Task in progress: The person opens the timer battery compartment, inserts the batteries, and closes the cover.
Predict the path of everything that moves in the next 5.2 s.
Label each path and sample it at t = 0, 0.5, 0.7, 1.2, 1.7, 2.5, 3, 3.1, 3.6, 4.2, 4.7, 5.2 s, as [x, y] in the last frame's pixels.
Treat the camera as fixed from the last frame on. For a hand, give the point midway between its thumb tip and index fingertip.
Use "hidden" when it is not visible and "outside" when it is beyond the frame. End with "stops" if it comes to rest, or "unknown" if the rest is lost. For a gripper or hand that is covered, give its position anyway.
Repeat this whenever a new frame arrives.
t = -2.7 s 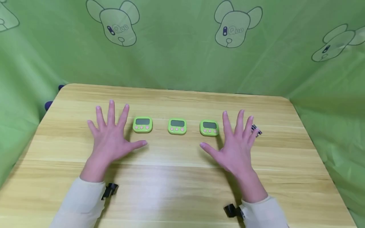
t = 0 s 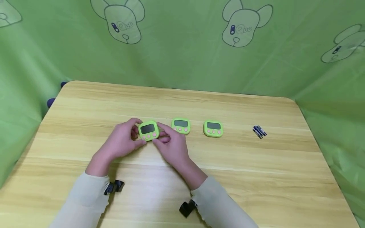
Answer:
green digital timer: [149, 130] [162, 136] [166, 136] [173, 138] [176, 141] [176, 145] stops
green battery cover: hidden hidden hidden hidden [183, 141] [183, 146] [183, 146] [183, 146] [185, 145] [193, 147] [205, 151] [207, 151]
left hand: [154, 132] [166, 133] [172, 135] [179, 139] [181, 141] [184, 145] stops
right hand: [164, 132] [177, 140] [181, 141] [188, 144] [193, 141] [190, 144] [190, 144] [190, 144] [192, 143] [201, 145] [213, 149] [216, 149]

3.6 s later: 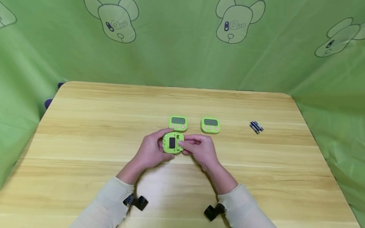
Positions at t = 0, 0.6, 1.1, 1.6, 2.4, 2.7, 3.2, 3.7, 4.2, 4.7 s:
green battery cover: [182, 142] [190, 144] [202, 147] stops
dark blue AAA battery: [254, 129] [254, 129] [254, 129] [254, 129] [254, 129] [254, 129] [254, 129] [253, 130] [251, 131] [246, 133]
right hand: [190, 140] [199, 142] [211, 146] [214, 146] [230, 142] [245, 139] [261, 132] [261, 132] [262, 133] [256, 132]

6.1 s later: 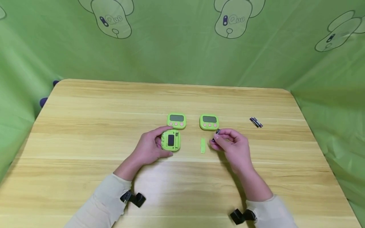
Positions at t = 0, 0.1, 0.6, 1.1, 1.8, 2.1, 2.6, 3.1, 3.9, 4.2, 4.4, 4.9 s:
dark blue AAA battery: [216, 136] [211, 137] [191, 140] [180, 142] [177, 142] stops
right hand: [224, 135] [219, 135] [200, 138] [189, 143] [187, 142] [187, 142] [188, 142] [187, 141] [185, 140] [186, 141] stops

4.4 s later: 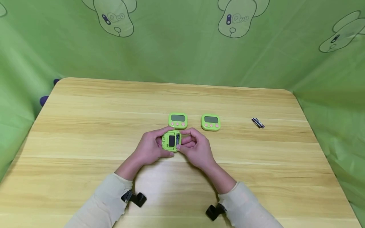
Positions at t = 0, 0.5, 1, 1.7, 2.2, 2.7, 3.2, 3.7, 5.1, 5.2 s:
green battery cover: hidden hidden [205, 145] [205, 145] [203, 146] [202, 144] [195, 144] [184, 142] [180, 140] [180, 141]
right hand: [187, 141] [190, 141] [210, 140] [213, 147] [212, 147] [213, 145] [206, 146] [194, 144] [190, 143] [190, 143]

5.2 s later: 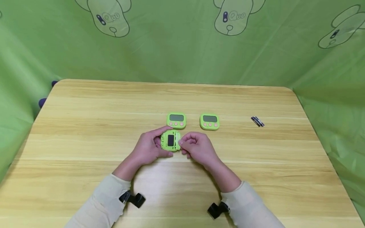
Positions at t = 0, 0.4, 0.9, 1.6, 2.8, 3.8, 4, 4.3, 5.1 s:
green digital timer: [171, 141] [170, 141] [171, 141] [170, 141] [168, 140] [170, 134] [171, 134] [169, 134] [149, 124]
left hand: [182, 141] [182, 141] [182, 141] [182, 141] [181, 141] [175, 131] [176, 135] [173, 134] [153, 125]
right hand: [189, 142] [189, 141] [189, 142] [188, 140] [185, 137] [186, 136] [189, 132] [187, 133] [166, 126]

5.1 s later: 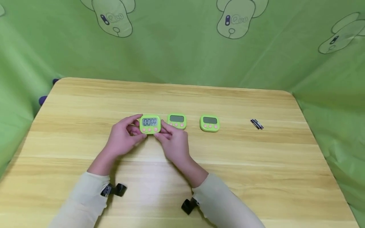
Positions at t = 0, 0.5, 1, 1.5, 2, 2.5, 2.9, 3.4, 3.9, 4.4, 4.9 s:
green digital timer: [150, 124] [142, 121] stops
green digital timer: [177, 121] [177, 121] [177, 121] [177, 121] [177, 121] [177, 121] [177, 121] [176, 122] [175, 126] [174, 127] [172, 130]
left hand: [153, 126] [145, 122] [146, 120] [145, 119] [150, 127] [175, 131] [179, 122] [180, 124] [177, 126] [180, 125] [179, 130]
right hand: [167, 127] [158, 125] [158, 124] [158, 125] [172, 138] [191, 137] [192, 128] [191, 127] [192, 129] [190, 133] [189, 136]

